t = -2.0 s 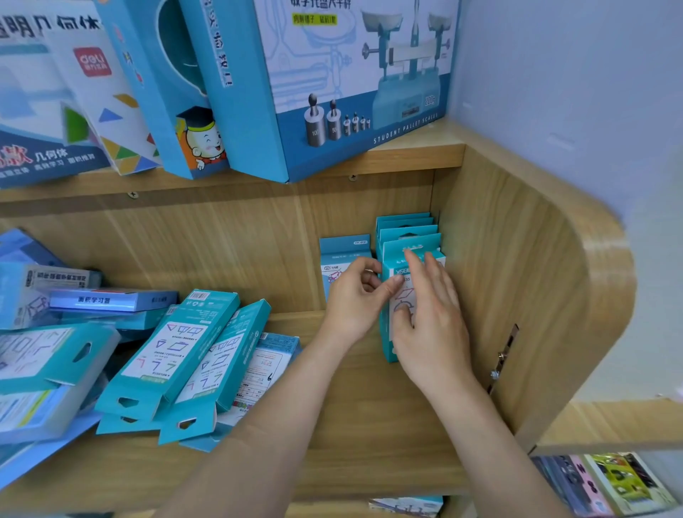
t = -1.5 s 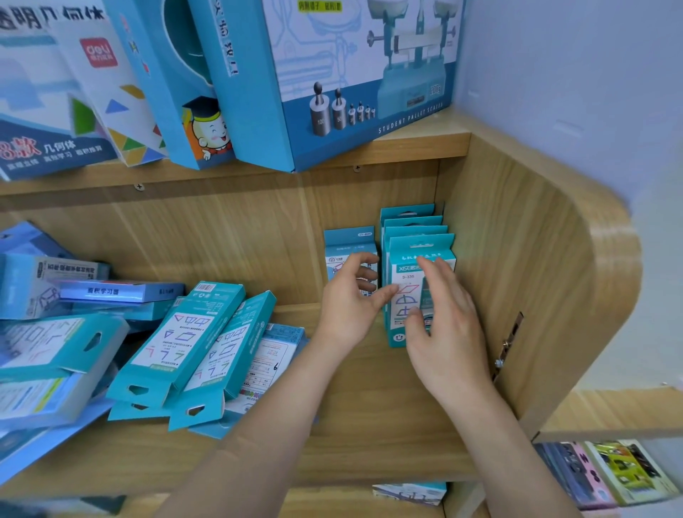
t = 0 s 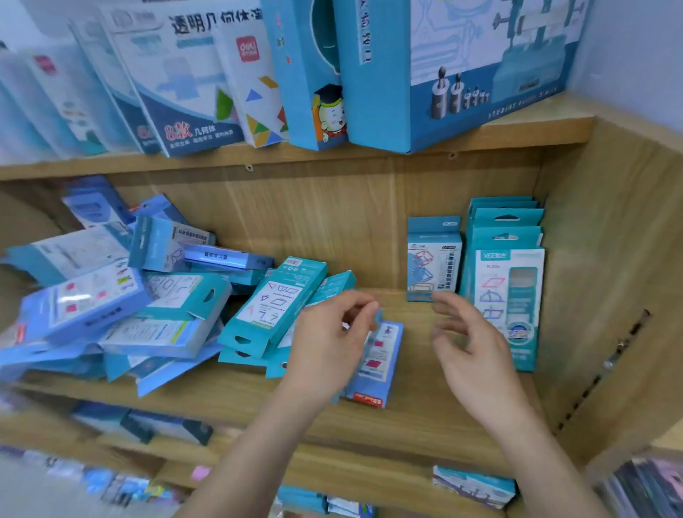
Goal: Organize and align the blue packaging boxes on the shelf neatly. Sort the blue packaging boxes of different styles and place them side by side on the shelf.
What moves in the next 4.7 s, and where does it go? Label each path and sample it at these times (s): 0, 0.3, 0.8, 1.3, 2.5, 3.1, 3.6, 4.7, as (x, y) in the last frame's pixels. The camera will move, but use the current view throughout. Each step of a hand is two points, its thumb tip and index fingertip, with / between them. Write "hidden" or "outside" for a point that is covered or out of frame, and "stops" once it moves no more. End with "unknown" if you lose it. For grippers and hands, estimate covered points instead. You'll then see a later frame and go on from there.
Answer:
gray-blue box with cube drawings: (169, 244) (169, 244) (169, 244) (169, 244) (43, 204) (150, 223) (310, 214) (438, 264)
blue and white area-learning box: (226, 257) (226, 257) (226, 257) (217, 254) (204, 229) (356, 302) (413, 346) (441, 334)
blue and white area-learning box: (85, 302) (85, 302) (85, 302) (109, 299) stops
left hand: (376, 305)/(383, 306) (245, 366)/(252, 334) (106, 332)/(119, 312) (73, 280)/(86, 255) outside (145, 230)/(91, 177) (306, 217)/(289, 179) (427, 269)/(422, 218)
right hand: (435, 331)/(427, 293) (311, 361)/(307, 312) (178, 328)/(179, 277) (213, 263)/(216, 248) (198, 236)/(195, 214) (340, 295)/(367, 261) (409, 343)/(421, 315) (460, 338)/(461, 281)

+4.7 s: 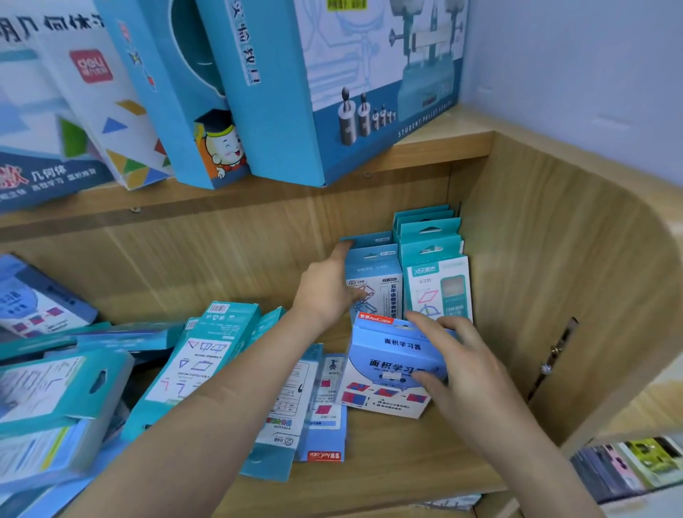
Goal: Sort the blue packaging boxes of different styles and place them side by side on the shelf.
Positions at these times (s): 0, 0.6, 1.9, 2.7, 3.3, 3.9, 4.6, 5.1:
teal geometry kit box: (438, 290) (438, 290) (438, 290) (438, 290) (432, 309) (440, 244) stops
gray-blue box with cube drawings: (375, 283) hidden (369, 312) (369, 312) (372, 275) (371, 290) stops
blue and white area-learning box: (393, 365) (353, 318) (304, 293) stops
teal geometry kit box: (194, 366) (194, 366) (194, 366) (194, 366) (194, 366) (194, 366) (176, 357) (190, 355)
left hand: (365, 291)/(351, 238) (333, 302)/(313, 266) (270, 372)/(282, 334) (288, 294)/(293, 271) (397, 309)/(393, 301) (174, 445)/(166, 408) (128, 387)/(116, 358) outside/(21, 347)
right hand: (412, 366)/(403, 305) (385, 274)/(395, 228) (338, 273)/(320, 249) (339, 295)/(325, 277) (438, 332)/(437, 288) (307, 399)/(298, 371) (188, 384)/(168, 336) (140, 382)/(118, 324)

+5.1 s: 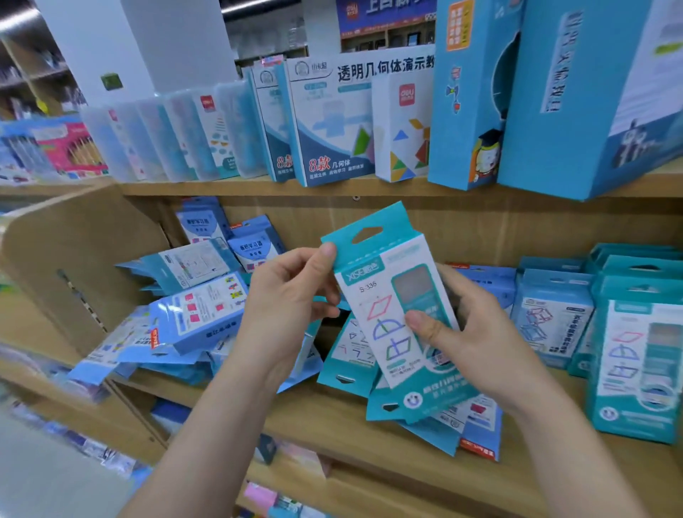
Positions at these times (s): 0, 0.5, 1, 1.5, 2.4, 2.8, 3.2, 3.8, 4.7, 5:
teal geometry kit box: (400, 315) (486, 344) (643, 358) (637, 357) (637, 352) (639, 355) (658, 356) stops
teal geometry kit box: (386, 401) (386, 401) (386, 401) (386, 401) (386, 401) (386, 401) (386, 401) (417, 347) (398, 297) (437, 310)
left hand: (333, 247)/(346, 269) (447, 273)/(454, 291) (643, 369)/(623, 342) (614, 375)/(593, 315) (621, 340)/(594, 297) (607, 352)/(599, 319) (512, 370)/(524, 352) (396, 377)/(402, 356) (323, 274)/(343, 280) (402, 308)/(405, 309)
right hand: (403, 316)/(399, 272) (500, 331)/(501, 280) (661, 373)/outside (651, 369)/(680, 304) (666, 339)/outside outside (641, 363)/(639, 322) (461, 403)/(460, 347) (383, 379)/(434, 296) (406, 389)/(480, 317)

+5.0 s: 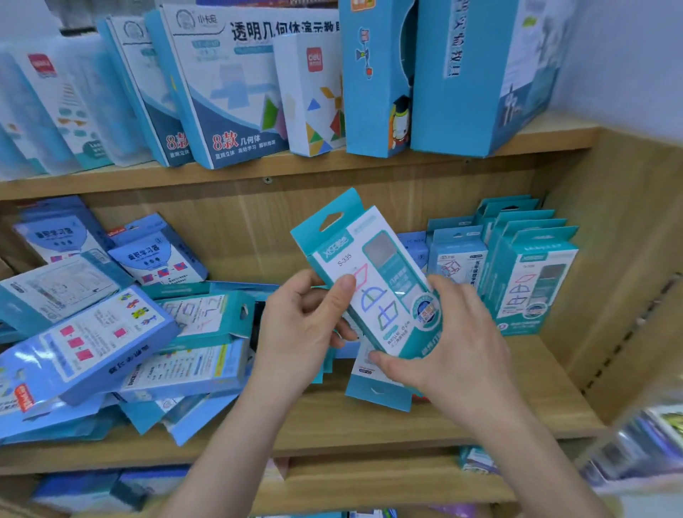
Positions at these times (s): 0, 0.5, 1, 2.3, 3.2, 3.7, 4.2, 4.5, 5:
teal geometry kit box: (374, 280) (505, 303) (539, 301) (536, 282) hidden hidden hidden hidden (537, 279)
blue and white area-learning box: (87, 347) (87, 347) (87, 347) (87, 347) (87, 347) (112, 344) (96, 259) (82, 269) (143, 262)
left hand: (354, 280)/(353, 282) (497, 282)/(490, 277) (526, 297)/(509, 272) (517, 293)/(497, 259) (175, 363)/(185, 348) (35, 384)/(48, 335) outside/(20, 240) (2, 273)/(29, 248) (163, 265)/(166, 241)
right hand: (368, 359)/(419, 275) (483, 364)/(548, 302) (557, 324)/(571, 271) (562, 271)/(557, 238) (306, 340)/(286, 326) (145, 399)/(113, 347) (129, 262)/(112, 250) (126, 269)/(123, 257) (203, 285)/(210, 222)

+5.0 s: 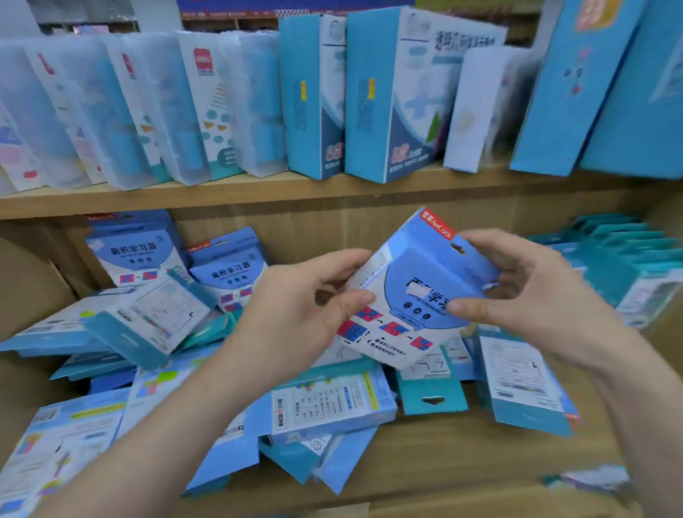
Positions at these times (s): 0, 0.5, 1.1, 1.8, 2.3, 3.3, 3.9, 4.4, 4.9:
blue and white area-learning box: (414, 290) (518, 268) (493, 296) (494, 289) (514, 286) stops
gray-blue box with cube drawings: (520, 379) (520, 379) (520, 379) (520, 379) (522, 378) (491, 315) (591, 307) (587, 314) (574, 296)
left hand: (372, 290)/(387, 264) (471, 281)/(466, 239) (449, 316)/(440, 316) (455, 333)/(446, 323) (572, 438)/(543, 352) (463, 283)/(472, 292) (570, 276)/(578, 280) (595, 316)/(575, 289) (571, 298)/(548, 270)
right hand: (449, 314)/(442, 243) (549, 273)/(548, 235) (523, 288)/(512, 267) (518, 295)/(501, 252) (533, 350)/(519, 319) (599, 446)/(537, 369) (608, 333)/(628, 269) (608, 330)/(602, 290) (626, 319)/(650, 275)

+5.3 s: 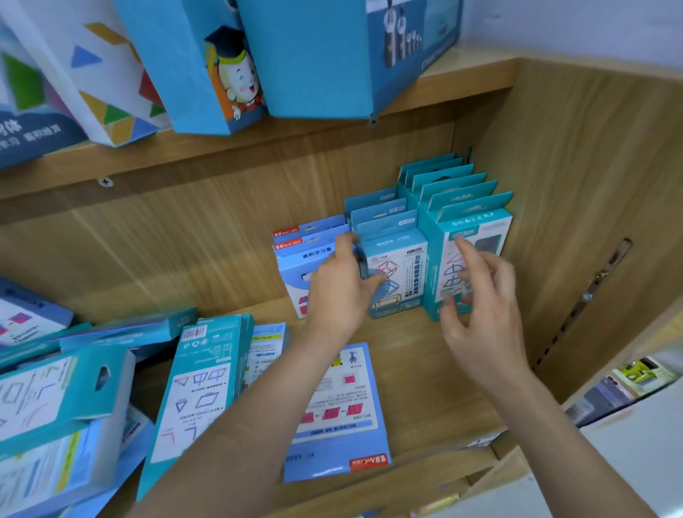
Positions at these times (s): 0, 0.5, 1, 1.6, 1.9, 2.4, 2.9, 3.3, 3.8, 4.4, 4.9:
blue and white area-learning box: (336, 411) (337, 406) (343, 390) outside outside outside (360, 321) (302, 280) (313, 293) (322, 287) (324, 287)
teal geometry kit box: (195, 397) (195, 397) (195, 397) (195, 397) (195, 397) (195, 397) (192, 402) (192, 418) (182, 438) stops
light blue box with yellow stripe: (265, 355) (265, 355) (265, 355) hidden hidden hidden (258, 436) (283, 377) (285, 399) stops
left hand: (384, 273)/(358, 240) (359, 471)/(356, 398) (317, 389)/(322, 368) outside outside outside (289, 368)/(278, 325) (284, 374)/(280, 329) (289, 305)/(244, 273) (304, 282)/(283, 256) (311, 293)/(297, 253)
right hand: (439, 297)/(457, 238) (410, 409)/(361, 367) (343, 421)/(340, 378) outside/(191, 465) outside outside (371, 318)/(370, 295) (311, 274)/(302, 250) (338, 275)/(310, 260) (355, 324)/(339, 289) (373, 294)/(355, 240)

